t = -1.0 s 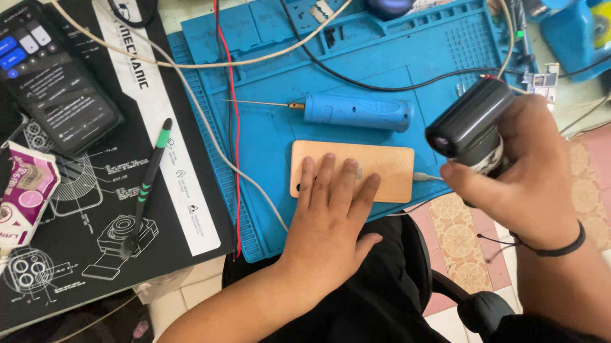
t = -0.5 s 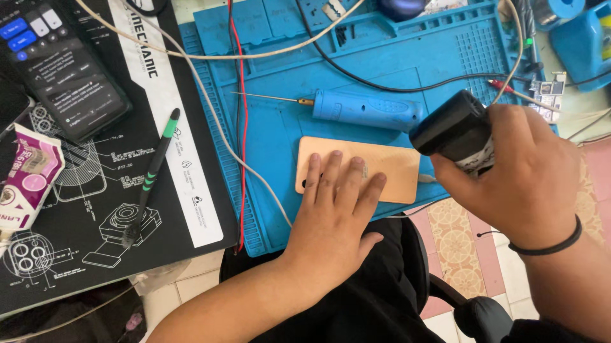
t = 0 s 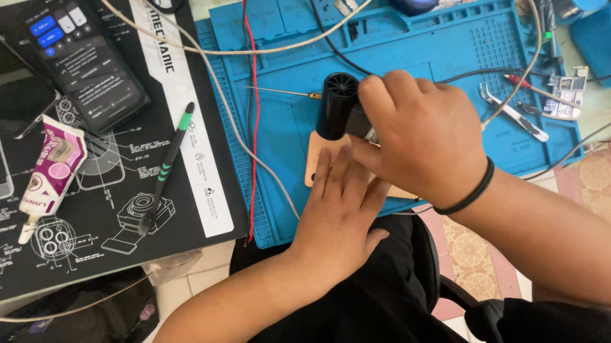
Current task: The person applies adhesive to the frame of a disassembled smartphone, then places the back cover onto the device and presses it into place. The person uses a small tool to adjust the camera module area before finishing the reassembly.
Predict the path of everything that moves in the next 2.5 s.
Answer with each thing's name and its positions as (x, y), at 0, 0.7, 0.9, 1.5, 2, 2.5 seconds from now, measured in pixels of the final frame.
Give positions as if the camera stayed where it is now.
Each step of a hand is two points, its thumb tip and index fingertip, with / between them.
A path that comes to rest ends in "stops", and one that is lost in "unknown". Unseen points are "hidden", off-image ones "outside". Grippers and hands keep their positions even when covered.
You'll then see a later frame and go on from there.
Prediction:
black handheld air blower: (346, 111) (426, 151) (439, 192) (446, 217) (471, 212) (476, 178)
left hand: (382, 238)/(386, 170) (359, 187)/(371, 170) (359, 185)/(375, 170) (363, 181)/(371, 184) (400, 249)/(411, 185) (397, 260)/(415, 180)
right hand: (359, 137)/(377, 101) (416, 171)/(450, 127) (429, 206)/(467, 177) (435, 216)/(464, 205) (453, 216)/(496, 207) (457, 191)/(506, 165)

